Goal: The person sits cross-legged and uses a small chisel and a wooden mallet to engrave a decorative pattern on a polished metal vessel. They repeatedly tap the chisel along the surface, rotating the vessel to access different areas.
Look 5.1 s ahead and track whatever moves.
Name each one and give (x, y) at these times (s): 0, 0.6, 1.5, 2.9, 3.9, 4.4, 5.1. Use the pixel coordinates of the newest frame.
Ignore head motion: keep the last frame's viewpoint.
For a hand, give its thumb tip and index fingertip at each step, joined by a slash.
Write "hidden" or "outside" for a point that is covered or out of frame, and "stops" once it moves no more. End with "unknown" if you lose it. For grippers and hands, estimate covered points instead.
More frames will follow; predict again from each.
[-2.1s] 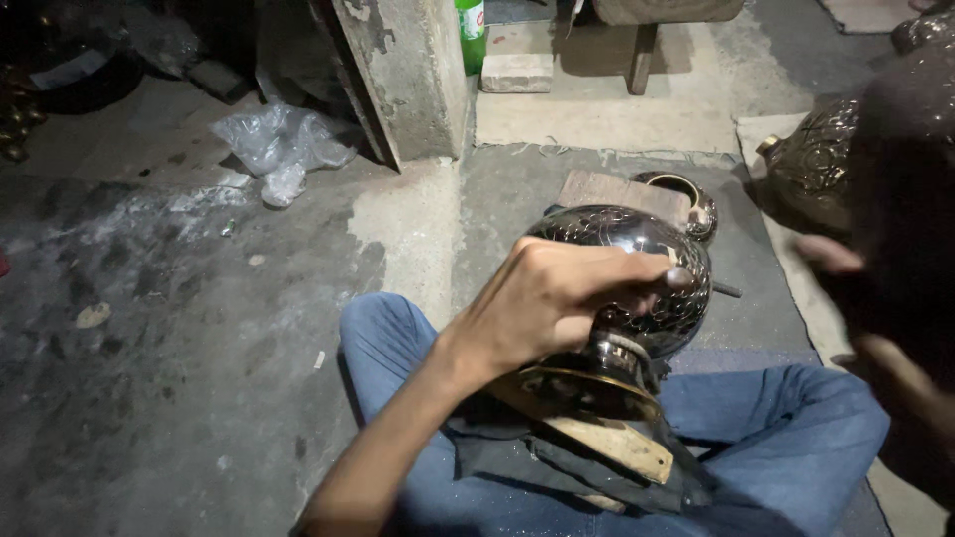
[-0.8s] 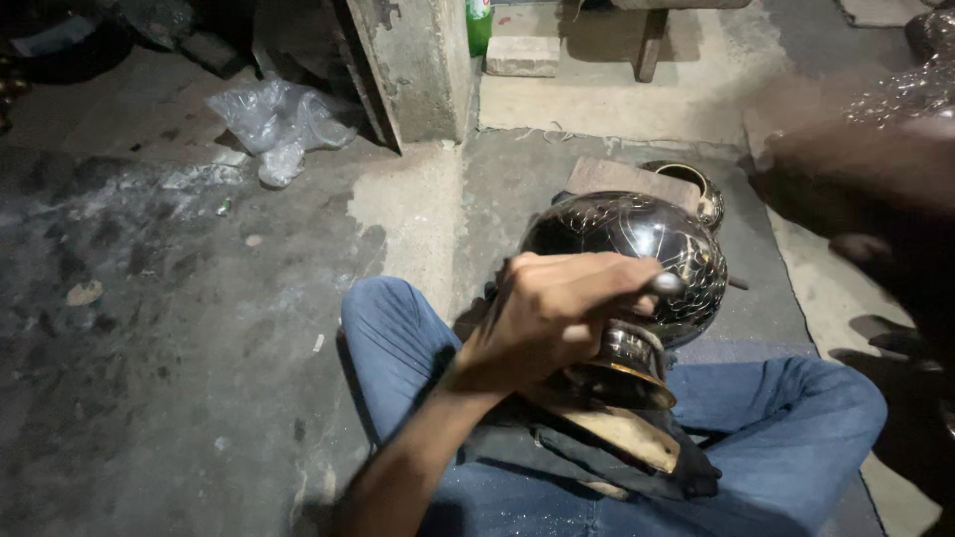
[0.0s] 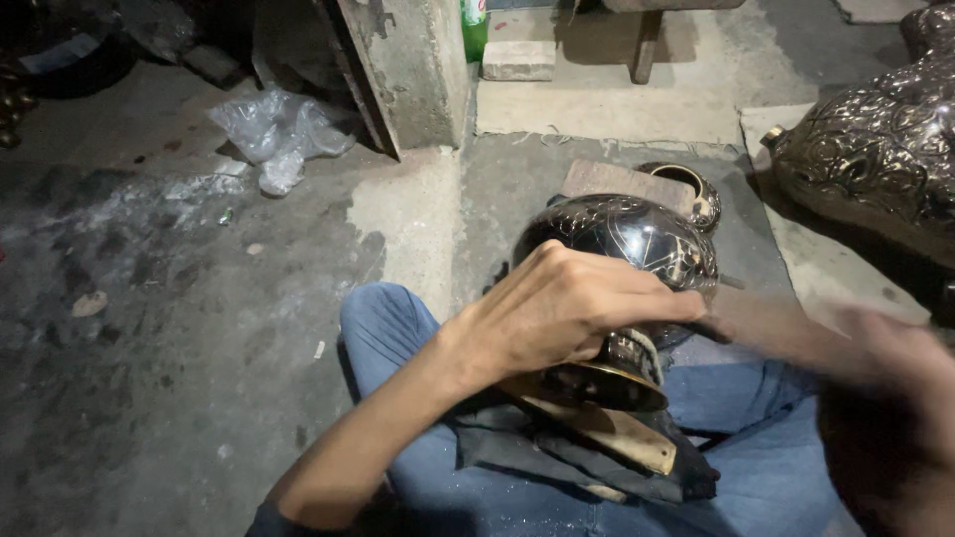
small metal chisel: (704, 322) (701, 342) hidden hidden (602, 281) (621, 279) (647, 275)
flat wooden mallet: (821, 346) (862, 358) (778, 282) (548, 261) (870, 104) (734, 284) (879, 277)
left hand: (621, 280)/(691, 290) (634, 288)/(689, 322) (614, 295)/(656, 265) (581, 314)/(581, 292) (601, 293)/(615, 270) (602, 306)/(633, 292) (611, 296)/(641, 271)
right hand: (863, 348)/(853, 315) (829, 356)/(851, 341) (829, 322)/(864, 276) (727, 241)/(615, 190) (802, 285)/(803, 195) (821, 331)/(833, 244) (835, 323)/(845, 285)

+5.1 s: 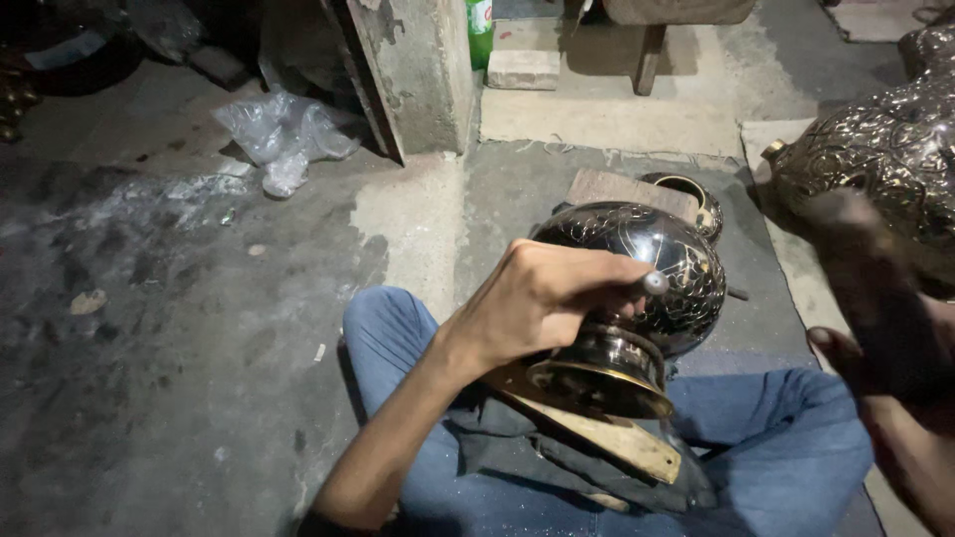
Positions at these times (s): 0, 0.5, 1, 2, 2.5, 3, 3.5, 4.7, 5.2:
small metal chisel: (654, 285) (638, 295) hidden hidden (603, 286) hidden hidden (392, 390) (415, 373)
flat wooden mallet: (880, 291) (743, 247) (631, 244) (668, 284) (819, 146) (581, 272) (581, 272) hidden (925, 446)
left hand: (617, 304)/(647, 280) (591, 302)/(624, 273) (578, 311)/(588, 299) (583, 347)/(590, 317) (588, 293)/(607, 288) (542, 311)/(558, 293) (547, 338)/(561, 308) (406, 389)/(391, 381) (430, 369)/(419, 364)
right hand: (836, 336)/(846, 298) (794, 259)/(786, 207) (757, 222)/(675, 175) (810, 278)/(742, 192) (816, 235)/(784, 169) (760, 248)/(673, 190) (742, 264)/(652, 208) (828, 481)/(862, 488) (826, 451)/(865, 452)

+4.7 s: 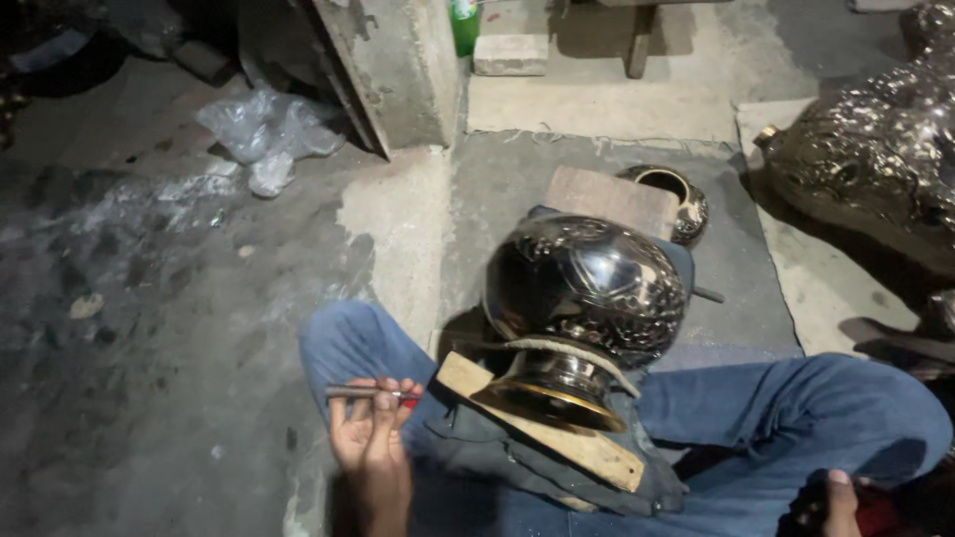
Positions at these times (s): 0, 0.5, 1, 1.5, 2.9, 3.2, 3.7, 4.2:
small metal chisel: (373, 394) (393, 379) (412, 324) (403, 347) (422, 326) (437, 330) (444, 336) (430, 337)
flat wooden mallet: hidden (911, 441) (715, 423) (640, 428) (676, 434) (708, 421) (732, 463) (718, 457)
wooden support plank: (540, 427) (540, 427) (540, 427) (540, 427) (546, 422) (558, 422) (557, 443) (562, 455)
left hand: (387, 393)/(373, 385) (407, 375)/(397, 369) (425, 325)/(414, 314) (412, 343)/(405, 341) (432, 322)/(420, 318) (447, 333)/(435, 324) (453, 336)/(442, 327) (445, 336)/(435, 328)
right hand: (817, 472)/(850, 479) (812, 445)/(851, 446) (658, 468)/(682, 444) (624, 464)/(650, 435) (631, 468)/(665, 446) (648, 460)/(676, 424) (654, 490)/(696, 450) (678, 502)/(712, 466)

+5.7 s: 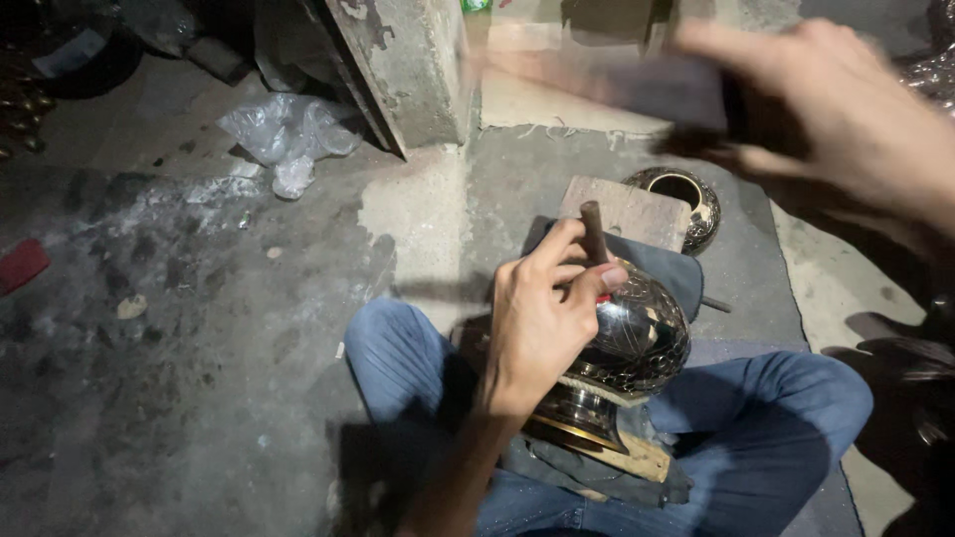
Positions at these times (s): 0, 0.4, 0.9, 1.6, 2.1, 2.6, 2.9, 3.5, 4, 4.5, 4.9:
small metal chisel: (595, 242) (627, 238) (652, 241) (686, 270) (699, 312) (688, 257) (574, 263) (591, 283) (578, 287) (573, 287) (589, 290)
flat wooden mallet: (627, 87) (752, 66) (731, 183) (897, 198) (822, 327) (885, 367) (890, 256) (607, 234) (547, 232) (552, 180) (585, 246)
left hand: (611, 269)/(604, 248) (621, 270)/(630, 231) (631, 269)/(654, 232) (663, 297)/(690, 257) (647, 308)/(717, 295) (666, 279)/(720, 255) (594, 290)/(593, 267) (598, 293)/(606, 296) (594, 299)/(591, 290) (601, 297)/(589, 294) (606, 299)/(593, 296)
right hand: (746, 155)/(669, 97) (804, 173)/(735, 107) (829, 228)/(781, 164) (801, 292)/(823, 203) (790, 313)/(864, 278) (830, 325)/(887, 306) (799, 290)/(841, 259) (713, 217)/(650, 158) (706, 168)/(608, 160) (691, 185)/(615, 115) (720, 178)/(631, 176)

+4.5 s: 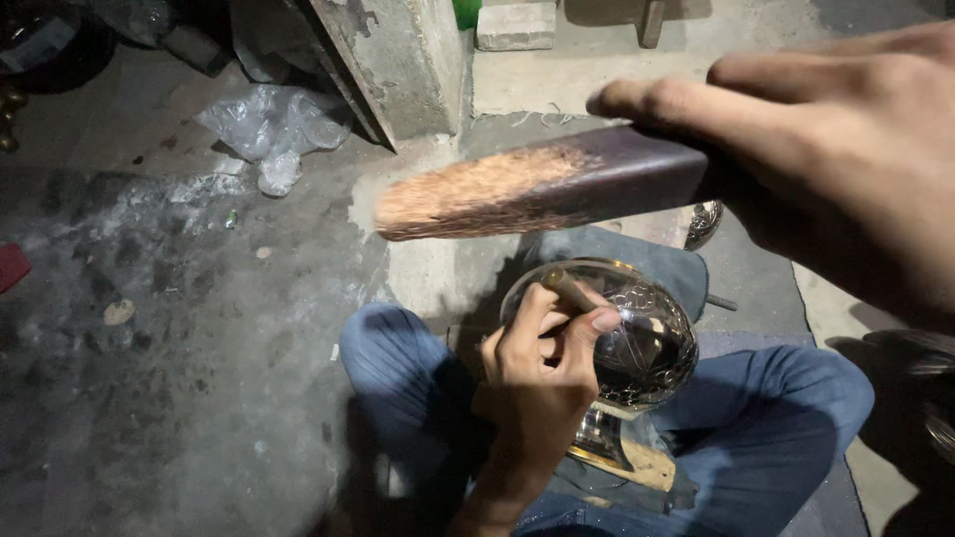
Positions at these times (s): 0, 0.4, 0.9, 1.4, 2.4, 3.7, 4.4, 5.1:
small metal chisel: (576, 294) (593, 297) (622, 282) (693, 296) (599, 291) (577, 316) (598, 317) (618, 317)
flat wooden mallet: (552, 182) (587, 248) (640, 194) (829, 232) (887, 260) (602, 271) (518, 293) (667, 231)
left hand: (606, 305)/(593, 302) (610, 306)/(597, 303) (611, 310)/(624, 311) (645, 332)/(683, 286) (615, 307)/(615, 291) (590, 329)/(592, 323) (599, 329)/(576, 320) (617, 323)/(634, 338)
right hand: (703, 186)/(620, 111) (731, 174)/(635, 173) (727, 178)/(686, 162) (823, 314)/(790, 224) (785, 289)/(857, 242) (743, 205)/(610, 198) (718, 230)/(590, 203) (738, 249)/(658, 164)

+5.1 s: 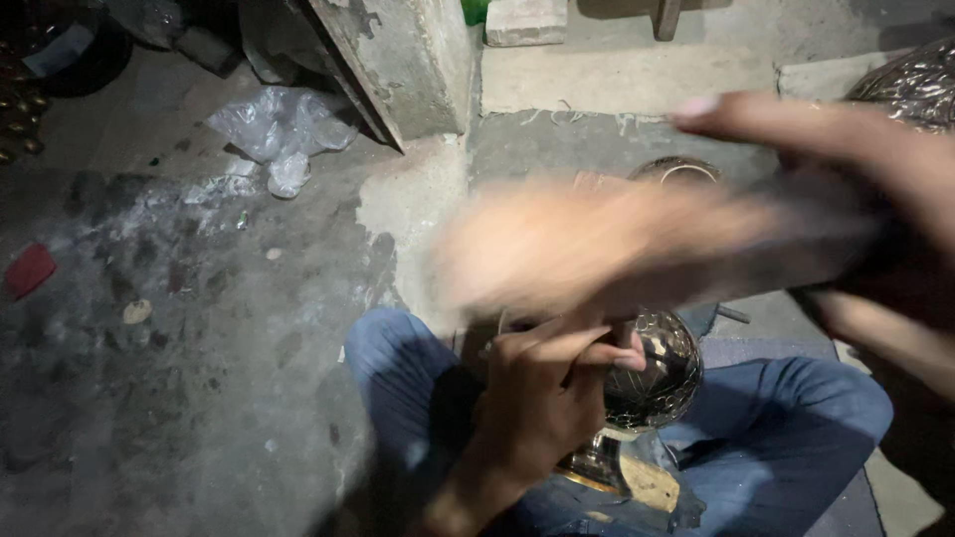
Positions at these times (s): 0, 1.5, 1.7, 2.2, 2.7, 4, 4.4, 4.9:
small metal chisel: (619, 334) (684, 359) (558, 328) (580, 334) hidden hidden (588, 343) (627, 324)
flat wooden mallet: (671, 246) (895, 384) (887, 325) (754, 216) (481, 333) (507, 334) (561, 278) (691, 223)
left hand: (618, 341)/(635, 356) (635, 350)/(694, 334) (582, 349)/(591, 324) (588, 344)/(595, 343) (577, 363)/(586, 354) (591, 351)/(581, 350) (597, 351)/(602, 359) (615, 347)/(621, 331)
right hand: (746, 266)/(662, 177) (799, 389)/(836, 368) (788, 360)/(802, 372) (745, 263)/(739, 218) (732, 213)/(562, 228) (700, 239)/(575, 217) (763, 256)/(657, 202) (820, 270)/(728, 218)

